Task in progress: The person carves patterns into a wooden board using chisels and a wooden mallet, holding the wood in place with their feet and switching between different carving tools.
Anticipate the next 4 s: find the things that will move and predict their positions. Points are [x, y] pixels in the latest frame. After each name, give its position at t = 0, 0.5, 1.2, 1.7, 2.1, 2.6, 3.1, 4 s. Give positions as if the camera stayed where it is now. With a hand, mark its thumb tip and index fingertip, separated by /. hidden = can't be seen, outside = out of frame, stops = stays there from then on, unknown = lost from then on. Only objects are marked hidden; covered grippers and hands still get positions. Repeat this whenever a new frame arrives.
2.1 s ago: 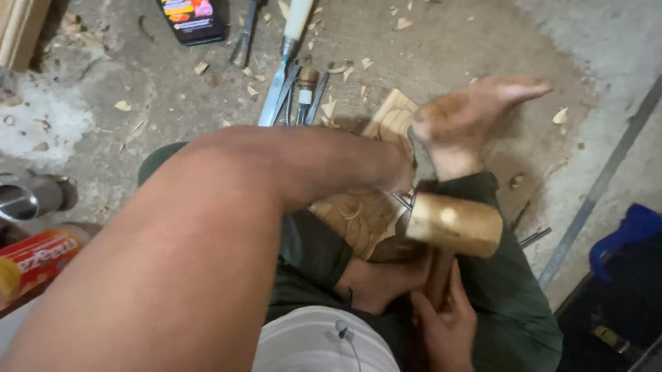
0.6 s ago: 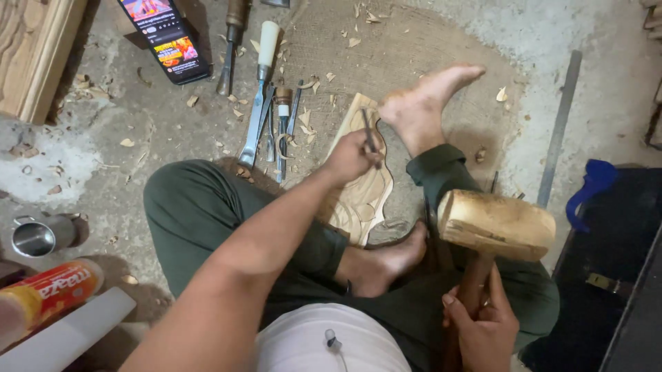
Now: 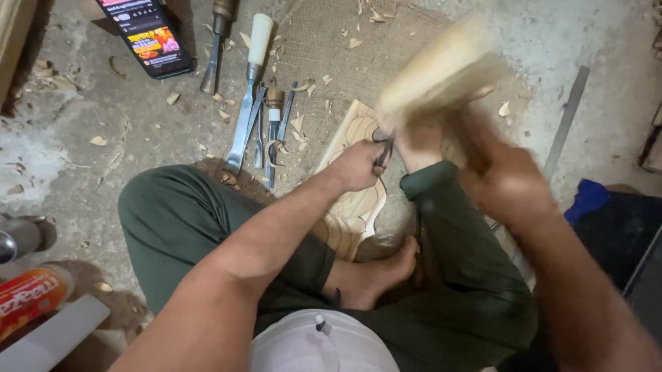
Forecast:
wooden mallet: [443, 77] [418, 90] [442, 102] [432, 140] [444, 163] [535, 163] [514, 184] [563, 217]
thin steel carving chisel: [384, 154] [377, 157] [383, 165] [388, 172] [390, 183] [396, 187] [397, 197] [367, 197]
left hand: [375, 169]/[378, 167] [373, 173]/[374, 168] [367, 184]/[373, 175] [365, 187]/[374, 183] [365, 191]/[374, 190] [363, 197]/[372, 198] [362, 200]/[371, 199] [351, 205]/[360, 202]
right hand: [469, 167]/[483, 108] [458, 162]/[457, 109] [467, 181]/[474, 124] [462, 208]/[469, 151] [461, 234]/[476, 185] [482, 240]/[505, 200] [462, 254]/[494, 208] [502, 296]/[545, 253]

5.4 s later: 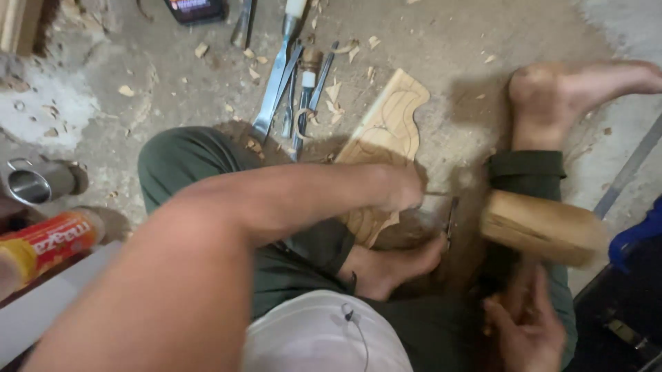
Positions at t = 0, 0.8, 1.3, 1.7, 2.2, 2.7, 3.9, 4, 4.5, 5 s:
wooden mallet: [542, 231] [622, 262] [600, 256] [537, 221] [591, 239] [595, 316] [507, 252] [513, 249] [628, 251] [592, 242]
thin steel carving chisel: [424, 202] [388, 208] [426, 196] [426, 200] [421, 204] [416, 203] [396, 184] [422, 185] [431, 196] [439, 207]
left hand: [398, 202]/[400, 199] [381, 200]/[379, 196] [383, 199]/[403, 198] [393, 198]/[402, 199] [398, 199]/[401, 198] [394, 201]/[395, 199] [389, 198]/[392, 190] [392, 199]/[396, 192] unknown
right hand: [489, 306]/[533, 268] [538, 329]/[602, 305] [532, 324]/[598, 297] [489, 301]/[530, 261] [495, 306]/[543, 276] [484, 295]/[530, 265] [454, 316]/[497, 283] [460, 313]/[505, 280] [531, 311]/[573, 292] [513, 309]/[570, 281]

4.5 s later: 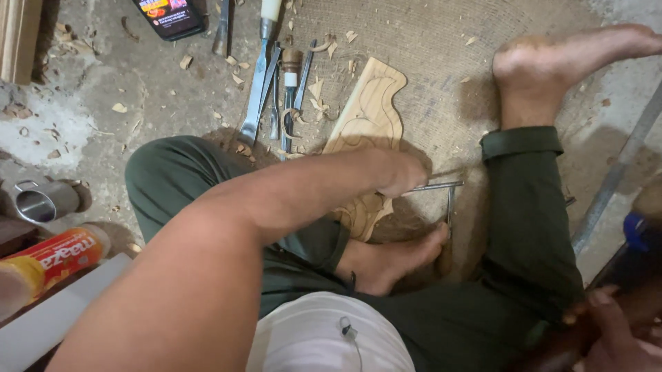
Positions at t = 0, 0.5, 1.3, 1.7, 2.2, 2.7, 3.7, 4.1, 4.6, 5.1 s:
wooden mallet: [647, 222] [605, 217] [509, 224] [474, 220] [515, 215] [627, 173] [642, 111] [642, 111] [642, 111] [645, 121]
thin steel carving chisel: [423, 185] [433, 195] [419, 204] [408, 200] [415, 199] hidden hidden hidden hidden hidden
wide flared steel chisel: [262, 101] [262, 101] [262, 101] [262, 101] [262, 101] [262, 101] [262, 101] [256, 75] [322, 142] [367, 37]
small carved board with scalloped edge: [366, 139] [366, 139] [366, 139] [366, 139] [366, 139] [366, 139] [388, 92] [385, 112] [399, 118] [394, 133]
right hand: [540, 294]/[583, 271] [520, 294]/[578, 259] [474, 300]/[516, 258] [453, 297]/[495, 257] [454, 291]/[498, 251] [565, 255]/[596, 216] [389, 210]/[402, 166] [390, 219]/[408, 176] [413, 223]/[433, 181] [579, 189]/[649, 150]

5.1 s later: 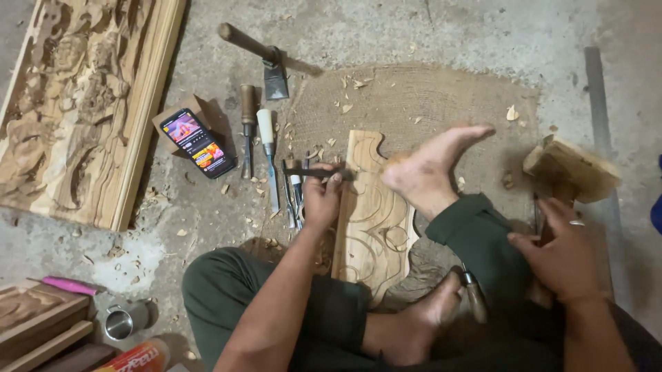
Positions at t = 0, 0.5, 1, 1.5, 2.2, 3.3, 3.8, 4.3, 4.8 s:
wooden mallet: [569, 174] [566, 179] [595, 137] [625, 197] outside outside [476, 123] [539, 195] [534, 201]
wide flared steel chisel: [319, 173] [356, 162] [357, 165] [366, 170] [365, 176] [376, 157] [369, 171] [335, 138] [315, 233]
left hand: [343, 176]/[341, 170] [366, 176]/[363, 175] [365, 181]/[367, 180] [372, 186]/[374, 182] [370, 187]/[372, 187] [370, 181]/[379, 176] [368, 183]/[378, 181] [357, 160]/[362, 160] [335, 226]/[337, 223]
right hand: [517, 235]/[546, 195] [528, 230]/[537, 217] [507, 271]/[541, 231] [435, 216]/[441, 173] [398, 192]/[396, 145] [495, 246]/[525, 186] [464, 220]/[476, 156] [497, 290]/[531, 235] [503, 293]/[523, 245]

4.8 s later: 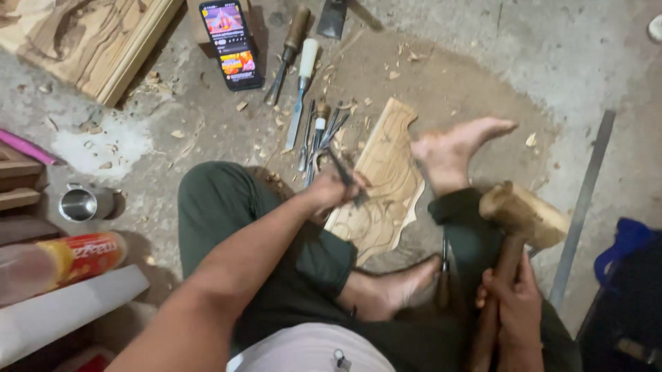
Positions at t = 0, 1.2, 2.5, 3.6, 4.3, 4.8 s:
wooden mallet: [522, 219] [528, 229] [607, 200] [504, 294] [462, 293] [436, 293]
wide flared steel chisel: [344, 176] [394, 226] [374, 217] [387, 270] [390, 274] [367, 251]
small carved board with scalloped edge: [381, 186] [394, 186] [389, 179] stops
left hand: [353, 179]/[356, 177] [388, 267]/[371, 224] [377, 231]/[376, 226] [405, 302]/[397, 293] [411, 295]/[397, 290] [391, 295]/[397, 287]
right hand: [487, 279]/[515, 246] [487, 298]/[532, 267] [526, 337]/[594, 304] outside/[506, 346] outside outside/[448, 346]

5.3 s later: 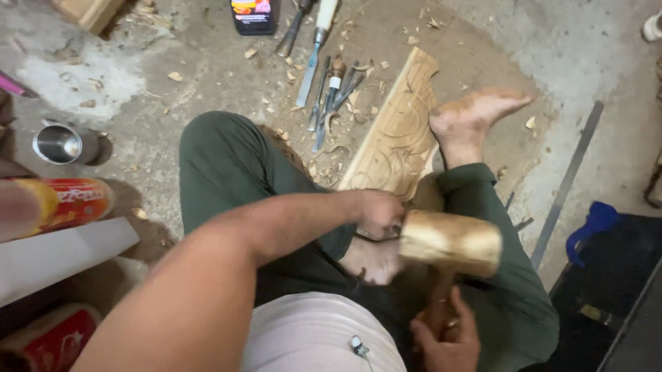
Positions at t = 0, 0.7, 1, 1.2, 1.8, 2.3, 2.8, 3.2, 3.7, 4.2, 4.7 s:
wooden mallet: [450, 246] [534, 186] [545, 188] stops
wide flared steel chisel: [398, 222] [346, 108] [346, 108] [346, 108] [346, 108] [346, 108] [359, 90] [341, 87] stops
short chisel with white band: [333, 89] [333, 89] [333, 89] [333, 89] [333, 89] [348, 67] [353, 69] [349, 62] stops
left hand: [390, 228]/[391, 223] [300, 56]/[294, 52] [315, 54]/[306, 52] [325, 61]/[323, 50] [339, 86]/[331, 67] [344, 123]/[343, 108] [355, 116]/[347, 109] [298, 75]/[290, 69] [295, 57]/[287, 43] [325, 75]/[313, 64] [325, 73]/[314, 63]
right hand: [420, 323]/[459, 292] [528, 246]/[555, 226] [502, 240]/[531, 222] [464, 230]/[487, 205] [435, 237]/[453, 213] [428, 260]/[445, 230] [409, 266]/[420, 236] [406, 253]/[416, 221] [432, 242]/[438, 216] [437, 230]/[445, 208] [440, 232]/[444, 211]

